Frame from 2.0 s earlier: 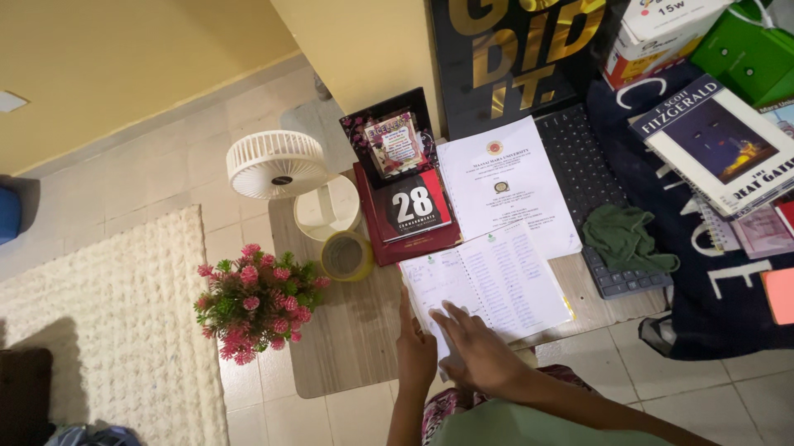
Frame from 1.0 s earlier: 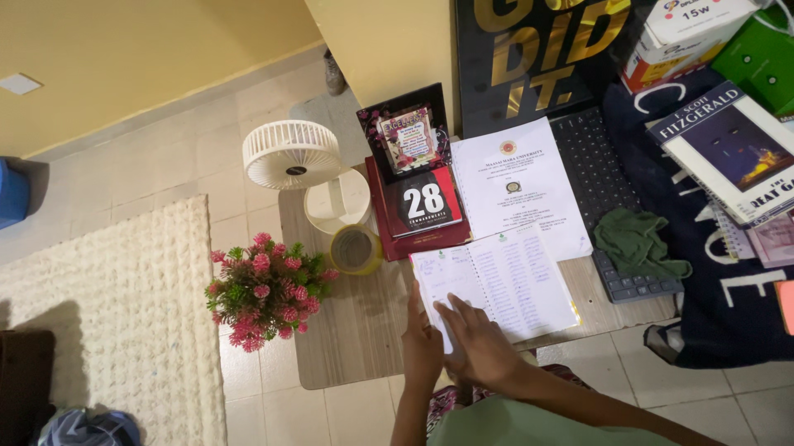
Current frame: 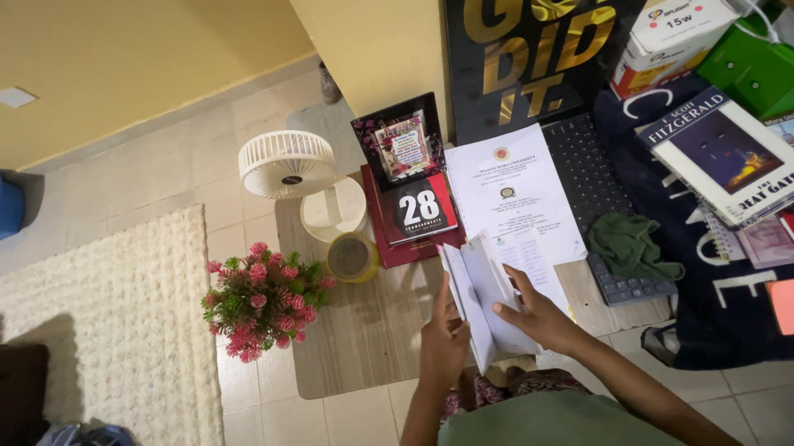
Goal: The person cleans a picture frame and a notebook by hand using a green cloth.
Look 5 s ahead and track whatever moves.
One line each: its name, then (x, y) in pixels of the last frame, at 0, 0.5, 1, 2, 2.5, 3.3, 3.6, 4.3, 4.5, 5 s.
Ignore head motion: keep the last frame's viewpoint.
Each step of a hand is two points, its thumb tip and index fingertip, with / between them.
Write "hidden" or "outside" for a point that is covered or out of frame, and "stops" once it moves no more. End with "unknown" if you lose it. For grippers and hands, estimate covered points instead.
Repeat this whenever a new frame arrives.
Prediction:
Crystal Paints spiral notebook: (499, 297) (510, 297) (500, 285) (492, 287) (494, 287) (485, 285) (489, 285) (492, 281) (490, 280) (490, 288)
green cloth: (630, 248) (630, 248) (630, 248) (506, 281) (482, 247) (509, 241) (512, 260) (499, 282) (518, 285) (518, 296)
left hand: (467, 324)/(444, 272) (498, 320)/(460, 272) (438, 335)/(440, 302) (510, 344)/(520, 319) (516, 337)/(522, 311) (509, 338)/(520, 318) (508, 342)/(519, 322) (505, 341)/(511, 320) (515, 339)/(515, 315) (490, 353)/(492, 305)
right hand: (494, 307)/(504, 263) (512, 299)/(526, 258) (582, 259)/(578, 228) (515, 305)/(489, 283) (504, 273)/(482, 253) (527, 255)/(503, 233) (533, 279)/(509, 255) (509, 317)/(489, 294) (529, 318)/(511, 296) (532, 316)/(523, 294)

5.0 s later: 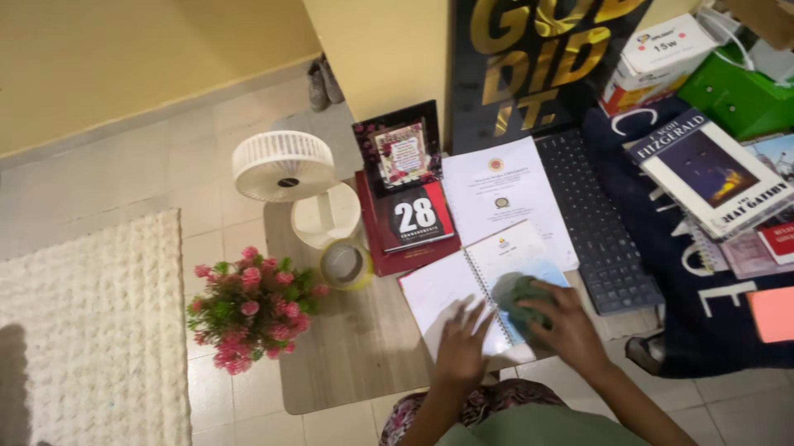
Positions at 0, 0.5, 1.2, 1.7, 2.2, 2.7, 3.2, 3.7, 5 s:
green cloth: (524, 304) (469, 316) (461, 319) (444, 309) (447, 282) (473, 357) (489, 314) (510, 264) (511, 249)
left hand: (488, 361)/(491, 312) (447, 371)/(439, 323) (453, 370)/(438, 315) (460, 370)/(434, 312) (460, 370)/(428, 308) (448, 350)/(437, 307) (447, 339)/(459, 307) (452, 332)/(466, 305) (447, 332)/(461, 305)
right hand: (532, 324)/(523, 302) (473, 328)/(459, 318) (476, 333)/(449, 304) (451, 322)/(433, 295) (452, 296)/(435, 270) (477, 383)/(461, 355) (500, 330)/(481, 297) (517, 281)/(506, 249) (522, 261)/(503, 242)

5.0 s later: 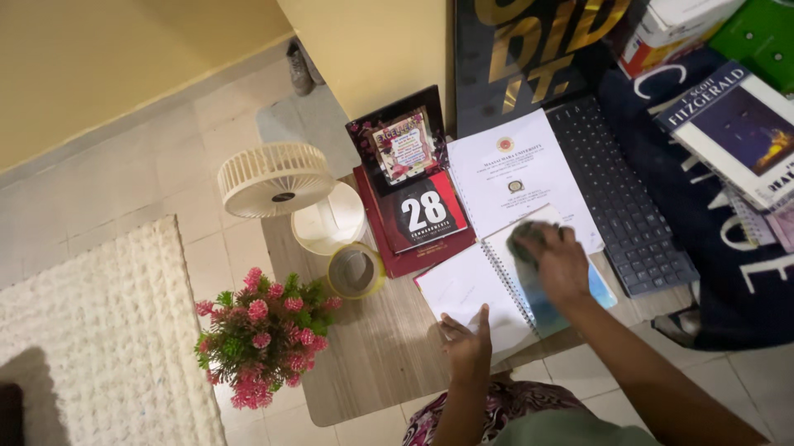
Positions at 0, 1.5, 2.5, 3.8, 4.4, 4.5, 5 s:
Crystal Paints spiral notebook: (511, 285) (509, 287) (508, 293) (483, 332) (489, 323) (488, 316) (492, 326)
green cloth: (528, 245) (489, 336) (505, 369) (577, 300) (595, 312) stops
left hand: (468, 334)/(480, 304) (458, 338)/(450, 310) (458, 358)/(439, 320) (427, 348)/(429, 294) (466, 327)/(445, 292) (456, 330)/(424, 300) (480, 331)/(461, 294)
right hand: (542, 257)/(519, 238) (496, 347)/(470, 325) (516, 374)/(495, 371) (588, 320)/(579, 286) (521, 336)/(522, 306) (530, 331)/(530, 308) (528, 336)/(527, 307)

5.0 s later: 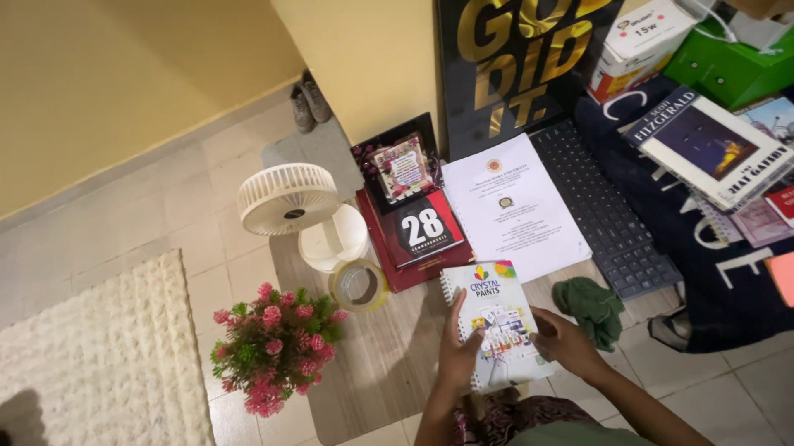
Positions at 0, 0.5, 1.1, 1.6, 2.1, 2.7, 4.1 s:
Crystal Paints spiral notebook: (496, 325) (495, 316) (556, 311) (559, 310) (522, 286) (515, 270) (596, 339)
green cloth: (591, 310) (592, 295) (545, 225) (529, 276) (507, 297) (508, 299) (594, 258)
left hand: (484, 327)/(466, 292) (465, 321)/(473, 313) (518, 288)/(509, 253) (511, 285)/(493, 248) (470, 275)/(462, 245) (474, 276)/(462, 240) (580, 349)/(556, 262)
right hand: (530, 335)/(528, 310) (597, 316)/(592, 279) (536, 246)/(536, 213) (515, 304)/(509, 288) (515, 326)/(504, 304) (512, 328)/(504, 307) (577, 250)/(589, 215)

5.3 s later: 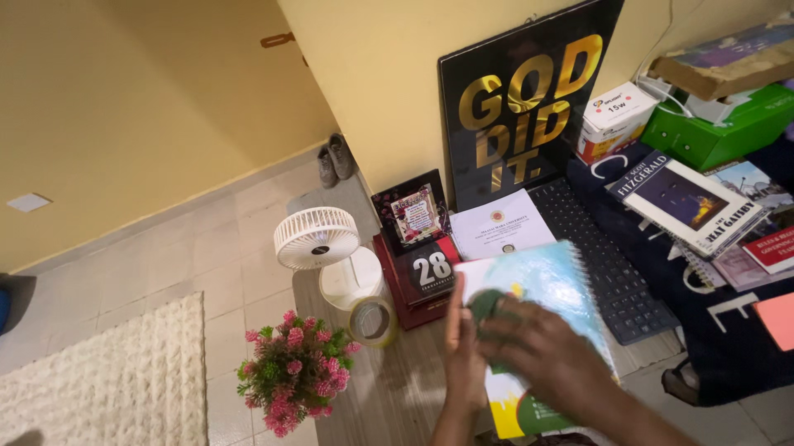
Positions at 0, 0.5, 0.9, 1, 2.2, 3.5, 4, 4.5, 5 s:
Crystal Paints spiral notebook: (536, 337) (534, 347) (488, 331) (491, 332) (546, 361) (495, 342) (550, 364) (464, 328) (496, 346)
green cloth: (493, 317) (553, 274) (505, 385) (502, 387) (521, 301) (508, 317) (512, 292) (484, 349) (545, 291)
left hand: (462, 306)/(461, 274) (466, 308)/(474, 283) (425, 309)/(429, 285) (423, 310)/(427, 285) (513, 330)/(499, 300) (451, 316)/(447, 294) (504, 335)/(489, 294) (427, 315)/(410, 289) (443, 323)/(441, 302)
right hand: (515, 356)/(484, 344) (579, 302)/(548, 283) (530, 426)/(513, 426) (530, 433)/(514, 431) (529, 332)/(515, 311) (519, 350)/(500, 335) (511, 322)/(492, 287) (492, 391)/(469, 369) (534, 289)/(542, 279)

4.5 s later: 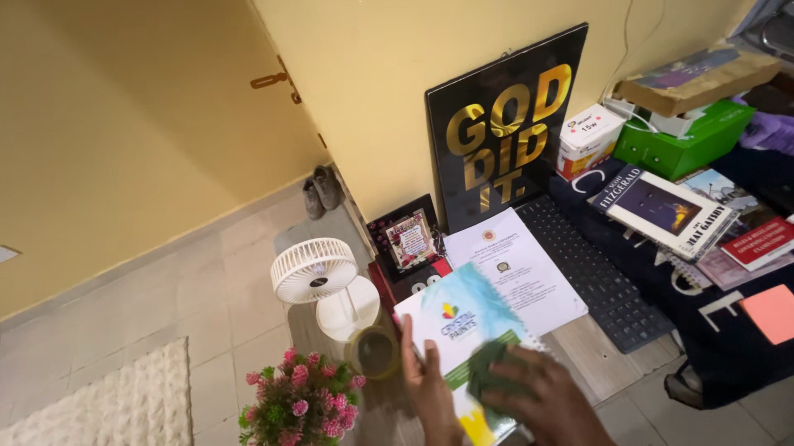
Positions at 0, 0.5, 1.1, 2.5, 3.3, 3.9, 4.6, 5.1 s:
Crystal Paints spiral notebook: (471, 352) (504, 368) (512, 316) (557, 298) (460, 323) (426, 343) (455, 327) (523, 279)
green cloth: (494, 372) (550, 308) (526, 345) (530, 276) (475, 374) (503, 360) (518, 390) (518, 390)
left hand: (434, 342)/(413, 317) (450, 350)/(444, 328) (468, 314)/(508, 310) (506, 305)/(485, 277) (423, 330)/(417, 307) (403, 347)/(390, 329) (427, 331)/(414, 315) (506, 291)/(470, 277)
right hand: (506, 415)/(481, 394) (535, 306)/(540, 296) (529, 363)/(527, 331) (544, 292)/(528, 276) (487, 382)/(466, 384) (513, 378)/(488, 366) (519, 327)/(505, 336) (564, 292)/(555, 273)

